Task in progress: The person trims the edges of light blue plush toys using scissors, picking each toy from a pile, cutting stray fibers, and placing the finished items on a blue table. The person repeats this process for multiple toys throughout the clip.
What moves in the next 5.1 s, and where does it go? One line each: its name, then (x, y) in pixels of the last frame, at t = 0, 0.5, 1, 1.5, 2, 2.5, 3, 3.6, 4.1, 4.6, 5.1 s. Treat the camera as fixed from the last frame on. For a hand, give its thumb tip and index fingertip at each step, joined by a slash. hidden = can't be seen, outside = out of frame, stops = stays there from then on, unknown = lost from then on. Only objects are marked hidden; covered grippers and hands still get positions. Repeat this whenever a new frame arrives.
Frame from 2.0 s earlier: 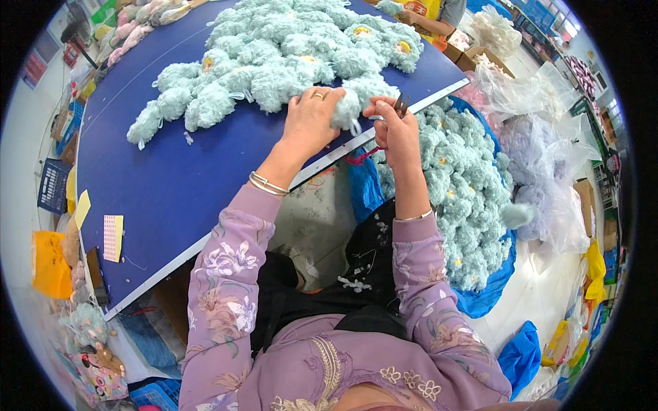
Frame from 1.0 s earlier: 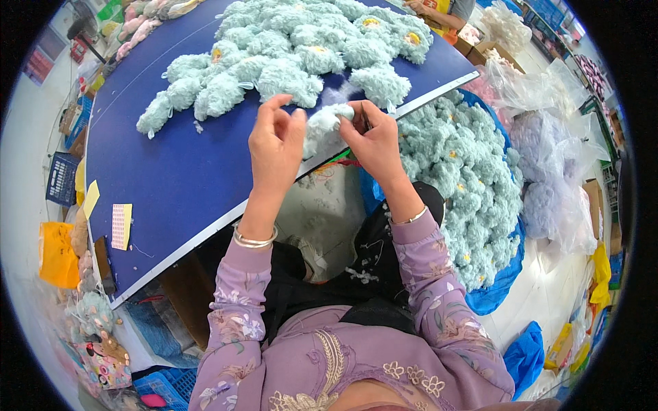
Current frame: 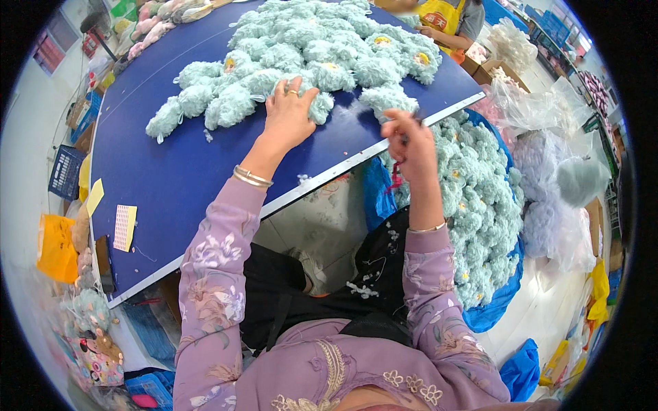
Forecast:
small dark thread scissors with red ribbon: (410, 128) (421, 127) (432, 126) (444, 126) (365, 140) (350, 145) stops
light blue plush toy: (307, 102) (342, 133) (336, 123) (389, 96) hidden hidden hidden hidden hidden hidden hidden
light blue plush toy: (230, 106) (230, 106) (230, 106) (230, 106) (241, 106) (280, 113) (283, 117) stops
left hand: (306, 115)/(313, 86) (325, 151)/(334, 121) (342, 151)/(336, 134) (317, 132)/(314, 112) (249, 119)/(229, 97) (281, 130)/(263, 105) (282, 136)/(269, 109) stops
right hand: (408, 115)/(391, 114) (345, 140)/(348, 133) (347, 135)/(355, 136) (423, 119)/(414, 115) (343, 139)/(336, 142) (330, 146)/(328, 151) stops

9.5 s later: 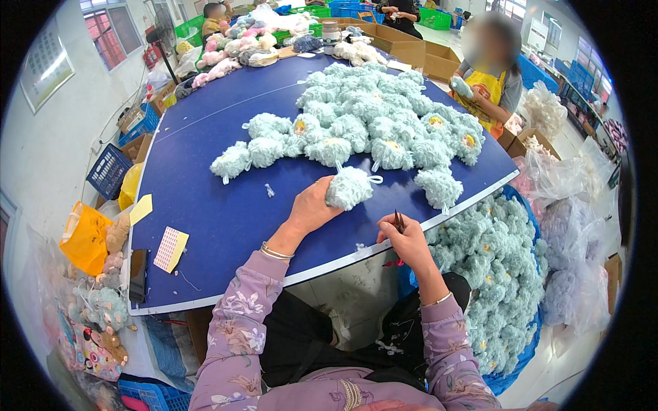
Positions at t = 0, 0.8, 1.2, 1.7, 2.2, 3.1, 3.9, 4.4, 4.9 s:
small dark thread scissors with red ribbon: (399, 223) (412, 192) (428, 195) (424, 195) (418, 195) (417, 198) (421, 194) (414, 197) (405, 205)
light blue plush toy: (349, 188) (383, 180) (394, 176) (388, 187) (379, 190) (385, 192) (385, 189) (385, 191) (380, 189)
left hand: (347, 203)/(338, 178) (366, 202)/(380, 170) (388, 193)/(388, 184) (389, 204)/(391, 191) (382, 189)/(382, 179) (373, 190)/(369, 180) (365, 183)/(368, 183) (371, 189)/(370, 182) (385, 205)/(377, 194)
right hand: (383, 224)/(381, 228) (395, 190)/(402, 181) (411, 190)/(419, 177) (408, 190)/(403, 186) (401, 191)/(399, 196) (400, 197)/(400, 185) (413, 188)/(405, 183) (396, 197)/(397, 191) (390, 204)/(392, 198)

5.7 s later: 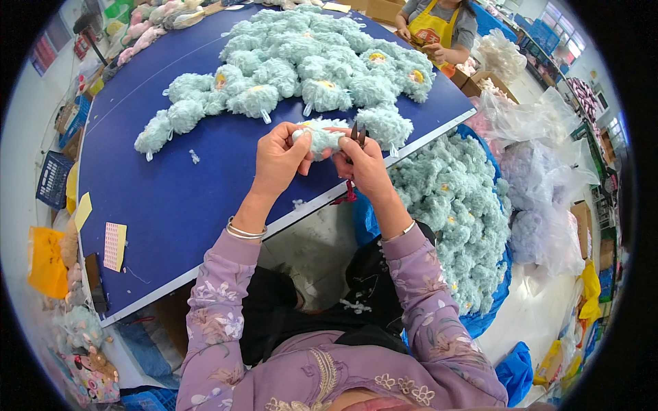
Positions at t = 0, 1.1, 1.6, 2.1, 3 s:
small dark thread scissors with red ribbon: (357, 138) (360, 135) (359, 134) (355, 134) (331, 147)
light blue plush toy: (320, 138) (326, 135) (325, 132) (315, 116) (326, 125)
left hand: (308, 134)/(308, 139) (311, 133)/(312, 133) (317, 131)/(321, 132) (312, 127)/(314, 118) (309, 140)/(303, 134)
right hand: (344, 140)/(326, 131) (345, 139)/(334, 134) (345, 136)/(333, 135) (336, 132)/(332, 135) (315, 148)/(317, 153)

